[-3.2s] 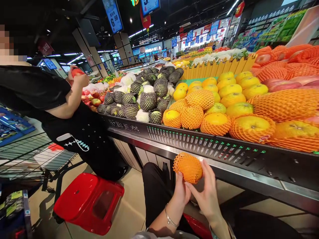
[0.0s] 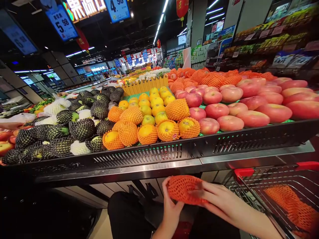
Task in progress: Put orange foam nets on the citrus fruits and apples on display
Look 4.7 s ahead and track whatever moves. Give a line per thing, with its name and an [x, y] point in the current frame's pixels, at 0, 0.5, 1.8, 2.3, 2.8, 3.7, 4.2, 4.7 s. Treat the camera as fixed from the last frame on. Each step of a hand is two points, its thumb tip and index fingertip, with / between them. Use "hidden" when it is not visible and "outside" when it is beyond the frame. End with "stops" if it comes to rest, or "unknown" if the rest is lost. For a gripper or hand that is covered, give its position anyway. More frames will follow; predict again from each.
red-orange foam net: [185, 189] [175, 184] [203, 195] [203, 191] [202, 188] hidden hidden [200, 198]
yellow-orange citrus fruit: [149, 121] [149, 121] [149, 121] [149, 121] [150, 121] [178, 171] [183, 193] [188, 193]
left hand: [184, 197]/[174, 180] [168, 194]/[165, 203] [204, 214]/[199, 212] [161, 157]/[165, 155] [154, 127]/[150, 118] [171, 171]/[173, 160] [193, 201]/[189, 182] [195, 198]/[186, 179]
right hand: [201, 199]/[188, 192] [198, 182]/[195, 174] unknown

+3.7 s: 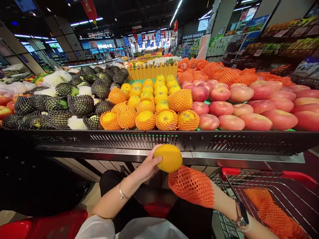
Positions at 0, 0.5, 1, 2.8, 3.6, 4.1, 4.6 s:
red-orange foam net: hidden hidden [184, 185] [188, 169] [288, 178] hidden hidden
yellow-orange citrus fruit: [168, 158] [169, 178] [174, 179] [183, 172] [181, 182] [180, 179] [174, 177]
left hand: [161, 157]/[165, 148] [177, 186]/[177, 170] [179, 184]/[174, 168] [170, 163]/[185, 162] [176, 171]/[183, 173] [175, 170]/[180, 171] [166, 167]/[173, 169]

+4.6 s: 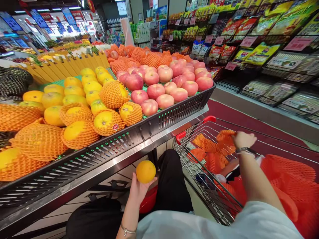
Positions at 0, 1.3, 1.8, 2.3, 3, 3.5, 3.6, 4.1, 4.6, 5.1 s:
yellow-orange citrus fruit: [146, 171] [133, 179] [138, 172] [143, 172] [137, 172] [145, 173] [147, 174] [144, 168] [139, 166] [138, 165]
orange foam net: [227, 138] [157, 177] [158, 172] [159, 168] [145, 168] [154, 170] [156, 172] [147, 165] [141, 164] [139, 165]
left hand: [134, 168]/[143, 164] [103, 208]/[116, 171] [114, 195]/[122, 169] [138, 185]/[133, 168] [123, 188]/[118, 171] [138, 195]/[119, 166] [141, 193]/[120, 166] [130, 178]/[126, 166] [119, 178]/[128, 168] [125, 180]/[127, 168]
right hand: [228, 127]/[230, 129] [148, 183]/[141, 178] unknown

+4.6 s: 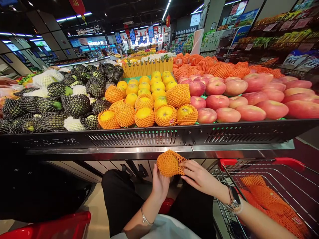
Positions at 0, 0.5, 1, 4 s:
yellow-orange citrus fruit: [168, 163] [168, 162] [178, 174] [98, 100]
orange foam net: [171, 163] [169, 163] [179, 174] [98, 100]
left hand: [156, 161]/[165, 158] [162, 166]/[163, 158] [175, 180]/[166, 158] unknown
right hand: [183, 176]/[178, 175] [182, 179]/[177, 168] [180, 189]/[179, 161] unknown

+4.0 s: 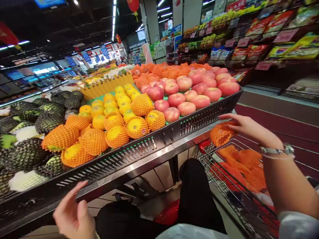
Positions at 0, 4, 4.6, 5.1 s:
orange foam net: hidden [178, 177] [181, 181] [165, 173]
yellow-orange citrus fruit: hidden [161, 181] [172, 182] [160, 175]

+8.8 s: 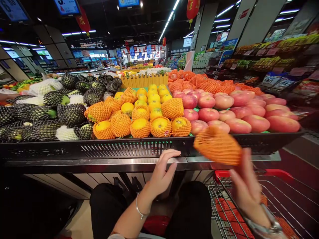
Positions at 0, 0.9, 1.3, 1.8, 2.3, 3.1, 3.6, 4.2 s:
orange foam net: [218, 146] [184, 182] [190, 188] [200, 172] [194, 175] [189, 174] [191, 172] [193, 180]
yellow-orange citrus fruit: [155, 106] [155, 106] [155, 106] [155, 106] [155, 106] [156, 102] [156, 100] [164, 179]
left hand: [173, 162]/[178, 155] [188, 199]/[187, 175] [192, 205]/[199, 190] [182, 193]/[194, 191] [130, 112]/[129, 102] [155, 107]/[153, 100] [158, 103]/[154, 94] [145, 172]/[155, 165]
right hand: [224, 172]/[235, 154] [190, 178]/[192, 180] [190, 187]/[191, 195] [194, 180]/[194, 168] [190, 185]/[189, 174] [187, 181]/[183, 172] [189, 180]/[185, 169] [189, 186]/[186, 172]

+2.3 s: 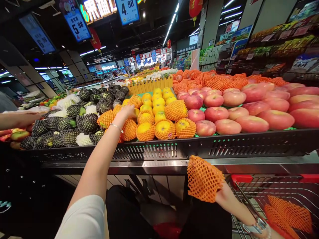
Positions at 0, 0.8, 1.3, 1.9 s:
yellow-orange citrus fruit: [159, 110] [159, 106] [159, 104] [169, 181]
left hand: [136, 117]/[134, 108] [159, 111]/[157, 104] [162, 107]/[158, 98] [150, 174]/[161, 167]
right hand: [199, 189]/[198, 177] [197, 185]/[191, 175] stops

